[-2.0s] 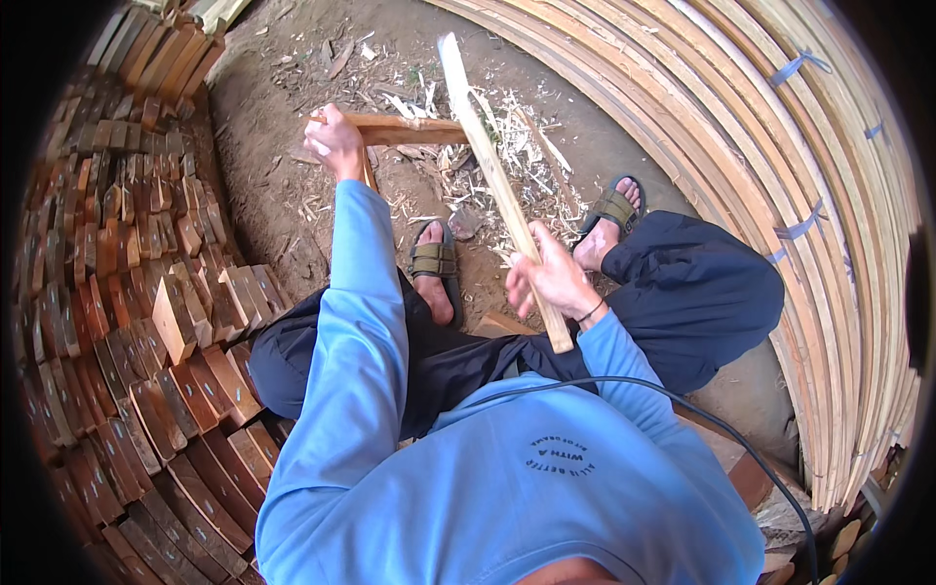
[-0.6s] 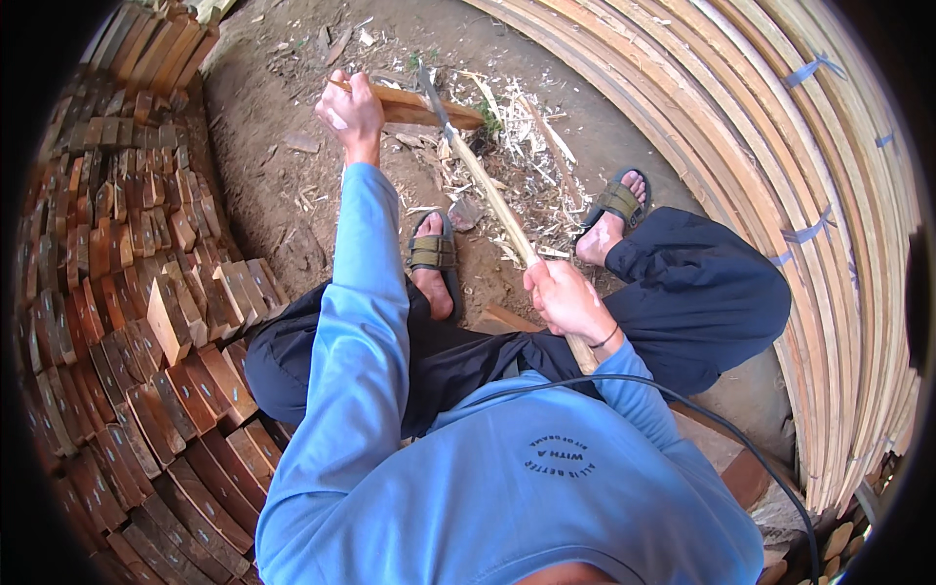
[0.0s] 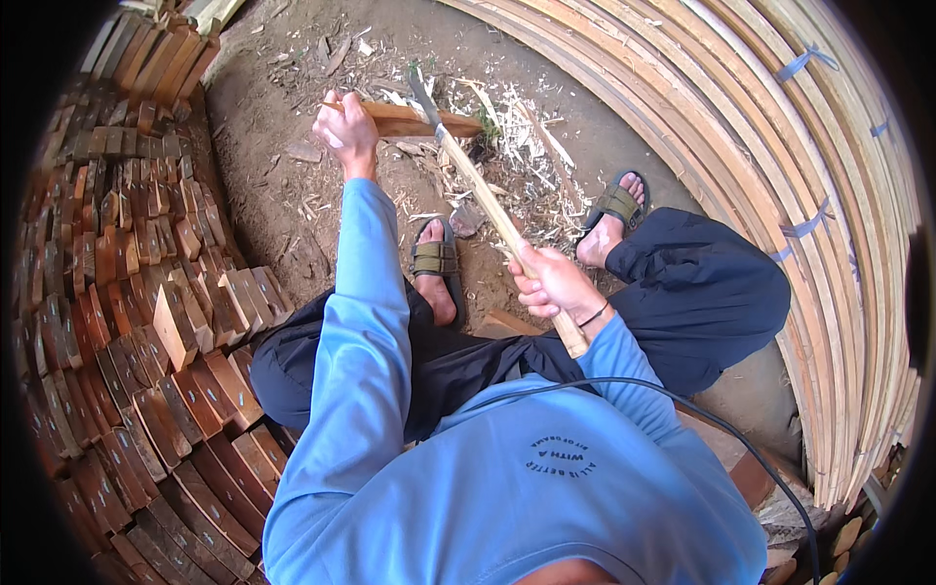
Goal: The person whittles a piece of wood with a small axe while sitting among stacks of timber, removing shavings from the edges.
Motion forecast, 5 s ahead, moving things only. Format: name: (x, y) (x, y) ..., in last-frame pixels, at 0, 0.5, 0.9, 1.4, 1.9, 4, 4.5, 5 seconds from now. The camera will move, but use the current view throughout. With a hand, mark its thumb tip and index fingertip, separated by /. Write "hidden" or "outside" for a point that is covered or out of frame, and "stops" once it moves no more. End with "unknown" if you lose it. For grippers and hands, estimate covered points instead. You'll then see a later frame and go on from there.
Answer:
long-handled axe-like blade: (483, 193) (489, 158) (523, 138) (492, 136) (470, 183) (505, 147) (502, 146) (497, 147)
tapered brown wooden stake: (404, 120) (398, 127) (396, 133) (394, 132) (400, 123) (417, 77) stops
left hand: (345, 94)/(347, 106) (336, 109)/(337, 122) (328, 121)/(332, 135) (325, 119)/(332, 133) (345, 102)/(348, 112) unknown
right hand: (522, 246)/(516, 274) (520, 238)/(522, 249) (543, 211)/(524, 244) (519, 213)/(516, 246) (514, 250)/(522, 268) (551, 228)/(564, 249) (543, 231)/(557, 251) (543, 234)/(556, 251)

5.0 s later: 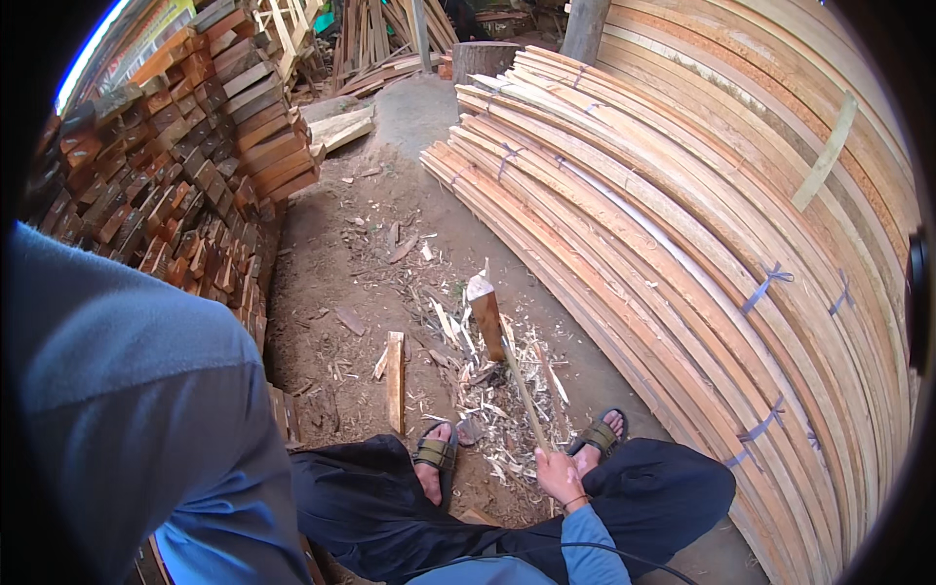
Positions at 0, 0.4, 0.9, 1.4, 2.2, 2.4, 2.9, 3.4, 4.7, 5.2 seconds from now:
long-handled axe-like blade: (518, 377) (527, 381) (516, 389) (508, 400) (513, 388) (501, 401) (525, 385) (509, 389) (489, 413) (507, 381)
tapered brown wooden stake: (487, 317) (487, 317) (487, 317) (463, 333) (458, 337) (463, 334) (457, 338) (454, 341) stops
left hand: (377, 113)/(363, 113) (354, 74)/(346, 74) (481, 271)/(462, 248) (441, 286)/(446, 298) (420, 294)/(423, 304) (427, 289)/(430, 299) (416, 296)/(420, 307) (419, 298)/(423, 307) (409, 302)/(414, 311) (410, 303)/(415, 314)
right hand: (539, 451)/(546, 467) (541, 448)/(550, 464) (535, 449)/(543, 467) (530, 447)/(527, 471) (526, 450)/(530, 472) (519, 464)/(526, 483) (538, 453)/(542, 470) (524, 457)/(526, 474) (513, 469)/(519, 488) (528, 460)/(529, 475)

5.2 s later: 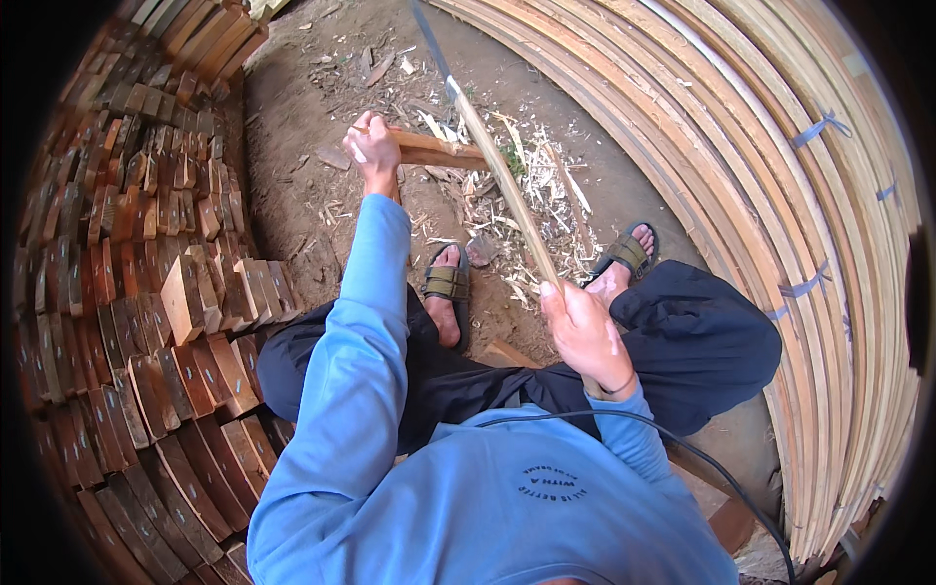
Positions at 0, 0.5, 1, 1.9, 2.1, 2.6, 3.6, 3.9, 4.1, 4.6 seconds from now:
long-handled axe-like blade: (507, 187) (526, 160) (529, 157) (529, 164) (495, 219) (498, 223) (546, 155) (512, 188) (529, 158) (510, 220)
right hand: (544, 288)/(547, 307) (543, 261)/(552, 287) (546, 256)/(538, 253) (544, 265)/(549, 277) (526, 287)/(536, 293) (528, 292)/(540, 308) (542, 258)/(547, 271) (531, 267)/(538, 276) (534, 266)/(541, 278) (541, 269)/(535, 296)

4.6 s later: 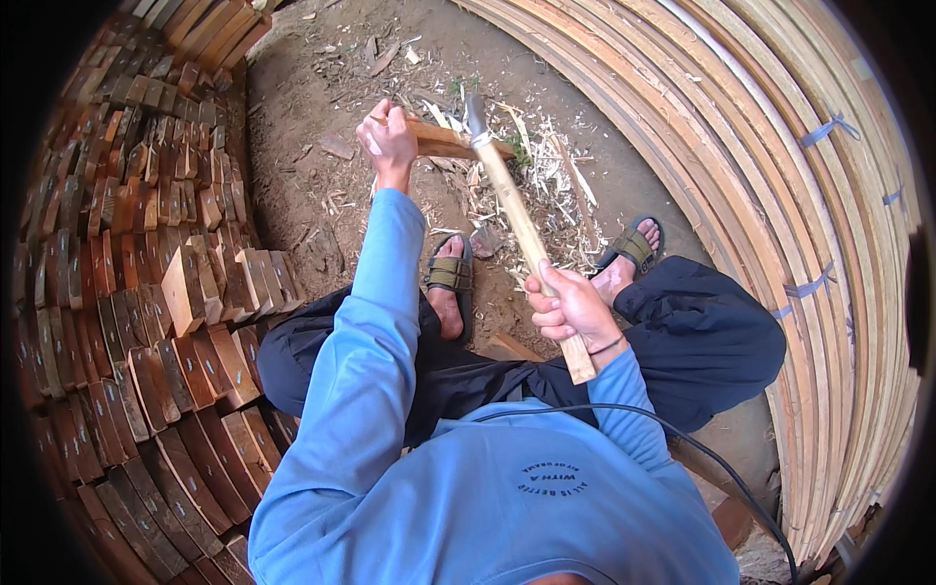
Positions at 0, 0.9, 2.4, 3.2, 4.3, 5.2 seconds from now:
long-handled axe-like blade: (515, 212) (494, 210) (555, 135) (499, 214) (493, 213) (484, 206)
right hand: (545, 263)/(539, 290) (528, 267)/(539, 297) (555, 242)/(558, 266) (524, 284)/(535, 309) (518, 268)/(526, 293) (516, 281)/(527, 298)

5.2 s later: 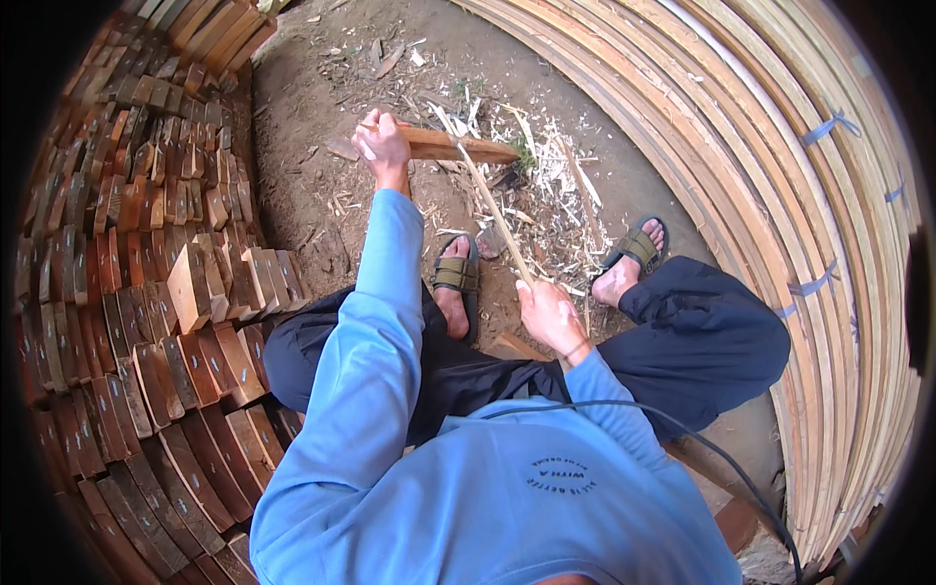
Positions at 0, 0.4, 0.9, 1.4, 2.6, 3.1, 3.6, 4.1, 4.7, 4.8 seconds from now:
long-handled axe-like blade: (491, 205) (497, 210) (487, 202) (499, 202) (495, 204) (498, 207) (519, 206) (588, 182) (569, 214) (556, 205)
left hand: (385, 114)/(397, 121) (387, 115)/(396, 125) (384, 118)/(393, 128) (389, 111)/(399, 121) (386, 115)/(397, 125) (388, 114)/(397, 126) (411, 101)/(413, 113) (373, 112)/(387, 122) (373, 125)/(382, 139) (380, 126)/(388, 140)
right hand: (523, 278)/(534, 296) (524, 282)/(534, 296) (514, 279)/(526, 295) (534, 271)/(536, 292) (523, 263)/(529, 286) (523, 265)/(533, 289) (543, 255)/(540, 281) (608, 267)/(601, 299) (564, 272)/(572, 279) (552, 251)/(563, 261)

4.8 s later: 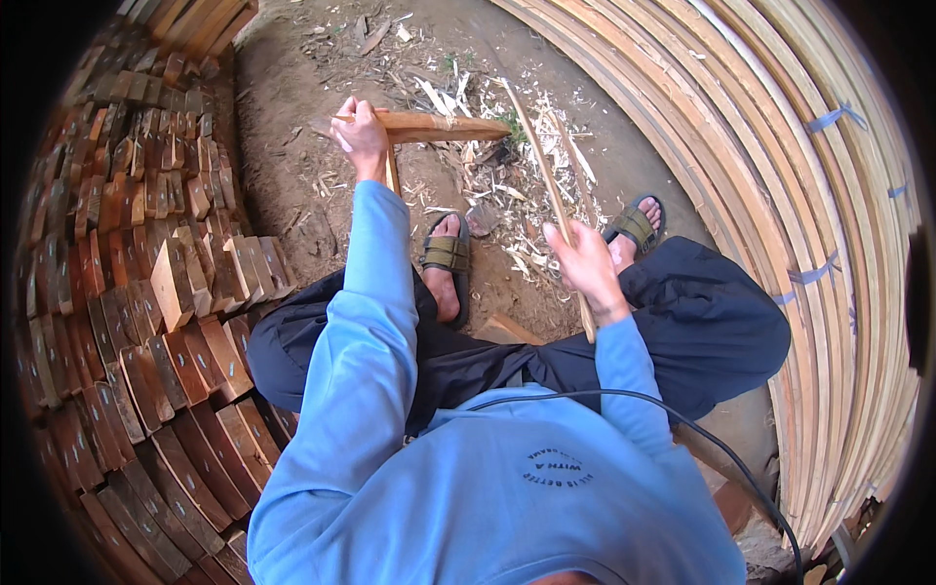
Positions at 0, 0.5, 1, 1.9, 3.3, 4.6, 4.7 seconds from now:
long-handled axe-like blade: (550, 183) (549, 170) (533, 153) stops
tapered brown wooden stake: (424, 126) (424, 123) (422, 125) (411, 130) (428, 116) (438, 110) (437, 111)
left hand: (361, 103)/(370, 118) (364, 100)/(371, 116) (357, 108)/(363, 124) (366, 109)/(371, 126) (396, 88)/(395, 102) (405, 78)/(403, 94) (405, 78)/(404, 93)
right hand: (545, 232)/(557, 241) (542, 220)/(555, 225) (505, 186)/(521, 162) (465, 130)/(460, 124) (473, 117)/(473, 112) stops

